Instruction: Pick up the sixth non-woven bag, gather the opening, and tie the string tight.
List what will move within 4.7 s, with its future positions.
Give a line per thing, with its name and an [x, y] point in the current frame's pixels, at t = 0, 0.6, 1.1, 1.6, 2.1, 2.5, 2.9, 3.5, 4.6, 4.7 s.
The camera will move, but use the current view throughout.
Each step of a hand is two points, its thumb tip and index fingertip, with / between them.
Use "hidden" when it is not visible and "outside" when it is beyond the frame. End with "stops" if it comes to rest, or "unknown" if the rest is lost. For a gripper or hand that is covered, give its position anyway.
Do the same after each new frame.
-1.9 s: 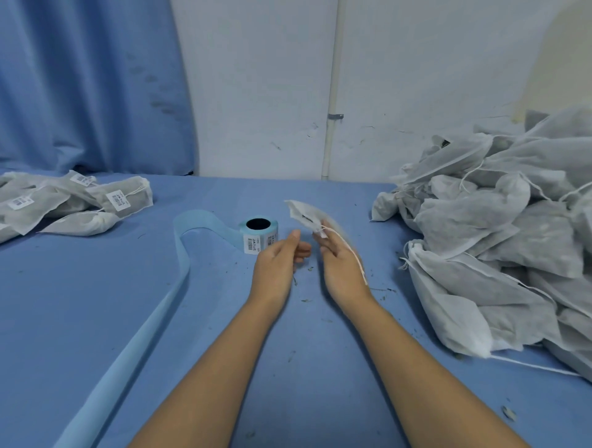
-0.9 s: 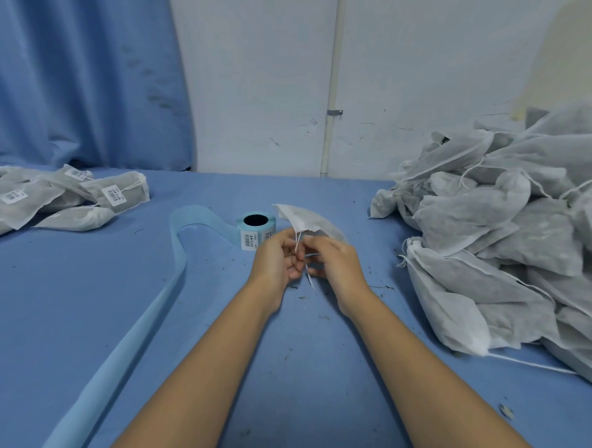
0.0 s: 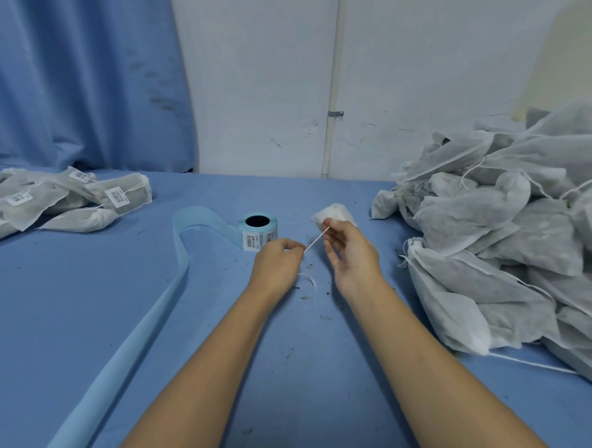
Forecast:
white non-woven drawstring bag: [334, 217] [338, 222] [326, 224] [336, 229] [337, 222] [340, 219] [320, 225] [319, 238] [319, 229] [318, 231]
left hand: [293, 248]/[306, 244] [283, 253]/[291, 241] [302, 234]/[306, 231] [315, 248]/[326, 232] [313, 242]/[310, 254] [310, 251]/[312, 242] [311, 241]/[318, 245] [293, 235]/[301, 246] stops
right hand: [329, 223]/[329, 220] [328, 231]/[326, 229] [306, 235]/[299, 232] [316, 239]/[312, 234] [323, 230]/[318, 231] [327, 234]/[327, 243] [324, 240]/[317, 234] [312, 238]/[311, 241] [314, 235]/[313, 239] [312, 237]/[308, 241]

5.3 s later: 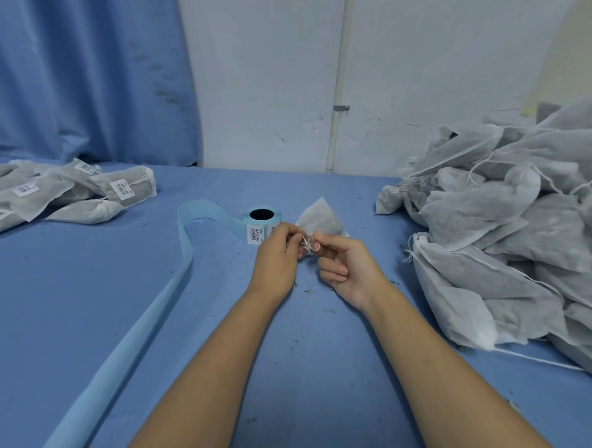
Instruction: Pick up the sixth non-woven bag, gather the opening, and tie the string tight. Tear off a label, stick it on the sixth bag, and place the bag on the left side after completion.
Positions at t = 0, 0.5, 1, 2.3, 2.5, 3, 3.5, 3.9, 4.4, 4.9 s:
white non-woven drawstring bag: [320, 221] [313, 223] [294, 225] [259, 226] [244, 230] [240, 232] [250, 239] [262, 246] [278, 256] [275, 261]
blue label roll with trailing backing strip: [262, 225] [262, 225] [262, 225] [262, 225] [262, 225] [255, 220] [275, 225] [278, 223] [286, 223] [283, 223]
white printed label: [255, 235] [255, 235] [255, 235] [255, 235] [255, 235] [255, 235] [255, 235] [255, 235] [255, 235] [306, 237]
left hand: [296, 232]/[303, 237] [313, 244]/[302, 239] [275, 226]/[275, 210] [257, 220]/[254, 215] [233, 230]/[227, 230] [228, 233]/[223, 227] [242, 235]/[253, 226] [254, 239]/[271, 216] [273, 249]/[274, 246] [271, 254]/[269, 252]
right hand: [312, 236]/[313, 243] [319, 235]/[318, 238] [317, 231]/[318, 231] [286, 240]/[286, 242] [287, 235]/[288, 215] [273, 225]/[272, 217] [294, 231]/[287, 211] [293, 233]/[285, 227] [312, 235]/[315, 215] [298, 242]/[306, 220]

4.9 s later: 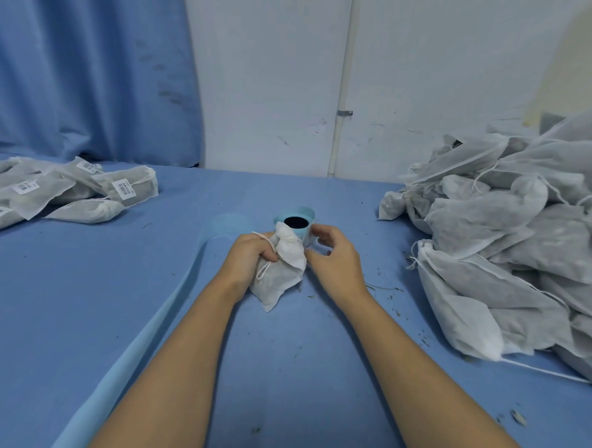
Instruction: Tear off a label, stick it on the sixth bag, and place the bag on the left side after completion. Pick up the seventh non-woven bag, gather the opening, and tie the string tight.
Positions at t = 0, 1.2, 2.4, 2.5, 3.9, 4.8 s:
white non-woven drawstring bag: [279, 266] [271, 253] [276, 216] [283, 218] [305, 213] [79, 230]
blue label roll with trailing backing strip: [297, 229] [310, 230] stops
white printed label: [310, 242] [324, 251] [287, 233] [292, 234] [303, 221] [65, 225]
left hand: [275, 259]/[273, 257] [262, 244]/[251, 245] [282, 216]/[278, 206] [287, 216]/[285, 209] [294, 216]/[291, 228] [423, 251]/[431, 238]
right hand: [302, 247]/[310, 224] [329, 243]/[322, 240] [284, 233]/[281, 228] [300, 223]/[308, 207] [327, 218]/[323, 222] unknown

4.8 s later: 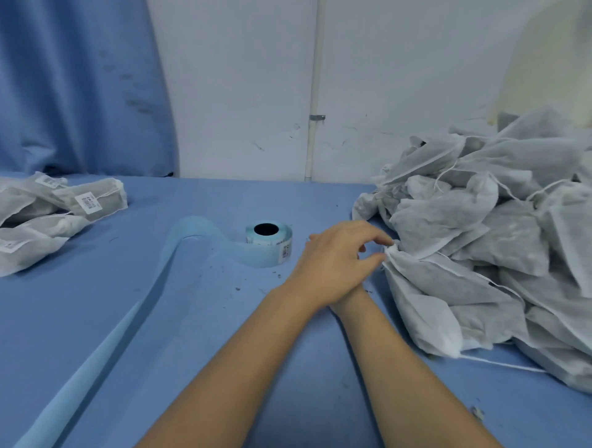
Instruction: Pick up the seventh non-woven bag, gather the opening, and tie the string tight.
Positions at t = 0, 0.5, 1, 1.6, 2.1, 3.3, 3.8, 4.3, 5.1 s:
white non-woven drawstring bag: [444, 282] [428, 269] [312, 199] [296, 211] [331, 236] [314, 238] [299, 235] [305, 232] [303, 225]
blue label roll with trailing backing strip: [268, 243] [268, 243] hidden hidden [278, 243] [258, 241] [239, 246] stops
left hand: [385, 253]/[393, 240] [382, 243]/[383, 243] [282, 211]/[281, 214] [267, 211]/[266, 217] [267, 237]/[281, 222] [252, 244]/[270, 222] [287, 248]/[289, 262] [290, 264]/[304, 244] [288, 241]/[284, 247]

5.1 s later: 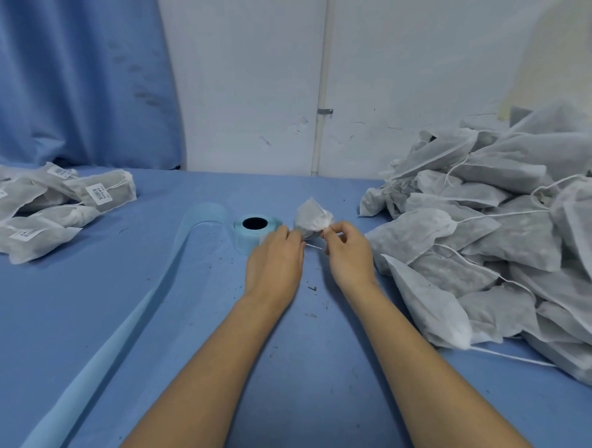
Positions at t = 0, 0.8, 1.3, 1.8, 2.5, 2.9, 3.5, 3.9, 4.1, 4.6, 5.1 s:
white non-woven drawstring bag: [313, 218] [326, 218] [321, 247] [311, 244] [330, 226] [325, 229] [322, 231] [306, 240] [294, 242] [293, 230] [286, 226]
left hand: [298, 233]/[294, 239] [323, 223]/[334, 227] [306, 234]/[311, 246] [297, 225]/[305, 230] [299, 230]/[308, 234] [295, 235]/[304, 242] [291, 240]/[302, 239] [281, 243]/[291, 230] [272, 240]/[273, 213] [265, 225]/[262, 205] [263, 214]/[270, 217]
right hand: [328, 229]/[323, 235] [336, 228]/[332, 195] [323, 228]/[322, 221] [305, 234]/[303, 237] [311, 231]/[308, 233] [310, 233]/[305, 238] [316, 236]/[318, 239] [312, 232]/[315, 236] [314, 231]/[318, 233] [307, 232]/[307, 234] [302, 228]/[300, 231]

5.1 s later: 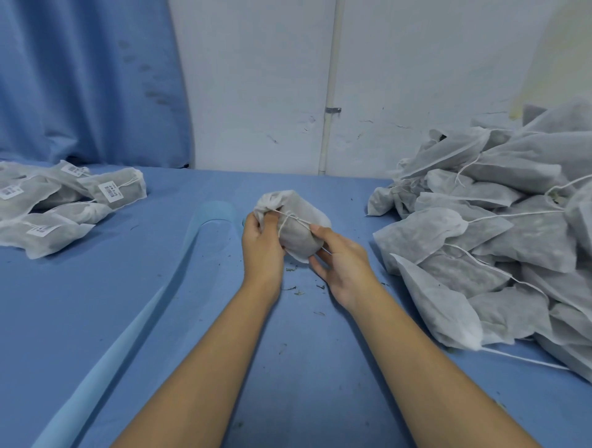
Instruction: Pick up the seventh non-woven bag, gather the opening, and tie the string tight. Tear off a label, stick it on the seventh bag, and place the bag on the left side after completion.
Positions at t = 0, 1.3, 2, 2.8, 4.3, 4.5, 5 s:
white non-woven drawstring bag: [295, 224] [249, 243] [255, 246] [265, 253] [271, 228] [268, 226] [275, 227]
white printed label: [276, 244] [276, 244] [277, 241] hidden [318, 225] [287, 245] [282, 252]
left hand: [272, 212]/[280, 215] [234, 243]/[228, 241] [238, 246]/[230, 244] [251, 245]/[248, 249] [270, 237]/[271, 220] [274, 237]/[276, 217] [277, 237]/[283, 219]
right hand: [311, 227]/[308, 230] [295, 246]/[302, 232] [270, 244]/[283, 234] [279, 249]/[286, 233] [318, 222]/[321, 219] [289, 237]/[283, 229] [277, 243]/[295, 223]

